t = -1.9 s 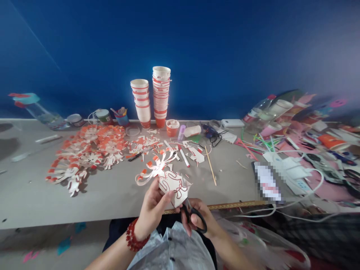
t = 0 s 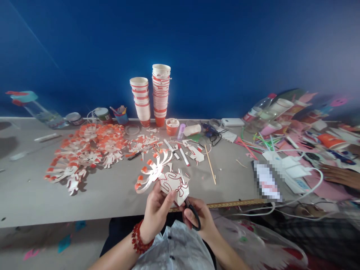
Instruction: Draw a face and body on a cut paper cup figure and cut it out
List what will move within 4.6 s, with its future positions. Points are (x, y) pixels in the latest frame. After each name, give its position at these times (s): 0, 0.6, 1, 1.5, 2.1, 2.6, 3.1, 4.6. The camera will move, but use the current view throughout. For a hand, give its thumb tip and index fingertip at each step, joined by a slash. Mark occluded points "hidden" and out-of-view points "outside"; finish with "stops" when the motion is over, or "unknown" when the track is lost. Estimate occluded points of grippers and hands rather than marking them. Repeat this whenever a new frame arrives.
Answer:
white and orange paper cup figure: (164, 177) (164, 176) (165, 173) (167, 168) (171, 166) (173, 167) (173, 167) (175, 171)
left hand: (175, 189)/(175, 183) (174, 190)/(175, 185) (172, 189)/(173, 180) (166, 183)/(167, 184) (166, 179)/(165, 179) (167, 181)/(166, 178) (167, 180)/(166, 178) (169, 183)/(168, 181)
right hand: (187, 212)/(182, 213) (187, 211)/(187, 218) (186, 210)/(193, 217) (184, 214)/(194, 221) (184, 220)/(198, 221) (192, 217)/(194, 224) (192, 216)/(194, 223) (189, 218)/(191, 221)

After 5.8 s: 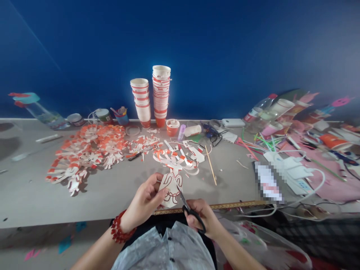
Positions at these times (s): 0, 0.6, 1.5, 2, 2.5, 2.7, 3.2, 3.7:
white and orange paper cup figure: (174, 172) (173, 172) (172, 172) (171, 175) (169, 177) stops

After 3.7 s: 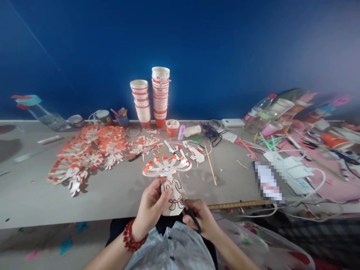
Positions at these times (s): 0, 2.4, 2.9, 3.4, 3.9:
white and orange paper cup figure: (169, 179) (172, 182) (175, 184) (177, 185) (178, 185)
black-handled scissors: (188, 212) (192, 218) (194, 218) (196, 218) (200, 216)
left hand: (171, 187)/(173, 187) (174, 189)/(174, 192) (171, 203)/(169, 212) (170, 184)/(173, 181) (168, 187)/(177, 173)

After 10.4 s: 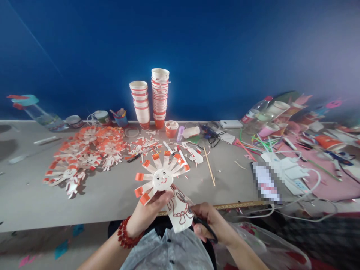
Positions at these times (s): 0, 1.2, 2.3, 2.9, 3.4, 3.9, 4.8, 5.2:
white and orange paper cup figure: (168, 190) (168, 189) (168, 188) (169, 186) (165, 183) (164, 183) (163, 189) (163, 193)
black-handled scissors: (198, 219) (196, 218) (193, 213) (192, 211) (192, 211) (196, 218) (189, 195) (188, 195)
left hand: (171, 190)/(175, 191) (172, 191)/(175, 190) (171, 189)/(174, 189) (172, 188)/(174, 187) (173, 188)/(174, 186) (167, 183)/(169, 182) (165, 199)/(169, 192) (158, 202)/(168, 195)
right hand: (196, 231)/(197, 229) (194, 229)/(200, 226) (192, 227)/(202, 222) (190, 225)/(201, 221) (191, 225)/(202, 221) (197, 240)/(201, 232) (181, 197)/(182, 193) (182, 199)/(182, 194)

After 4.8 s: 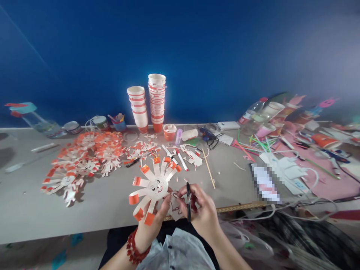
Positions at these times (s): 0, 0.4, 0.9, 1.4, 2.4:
white and orange paper cup figure: (162, 193) (163, 197) (150, 189) (161, 193) (154, 199)
black-handled scissors: (188, 199) (188, 199) (211, 193) (206, 193) (197, 209)
left hand: (165, 204)/(168, 197) (158, 207)/(168, 200) (155, 196)/(157, 190) (166, 195)/(166, 189) (166, 192)/(163, 194)
right hand: (180, 201)/(182, 196) (182, 202)/(182, 198) (195, 192)/(199, 191) (185, 199)/(188, 195) (190, 221)/(179, 213)

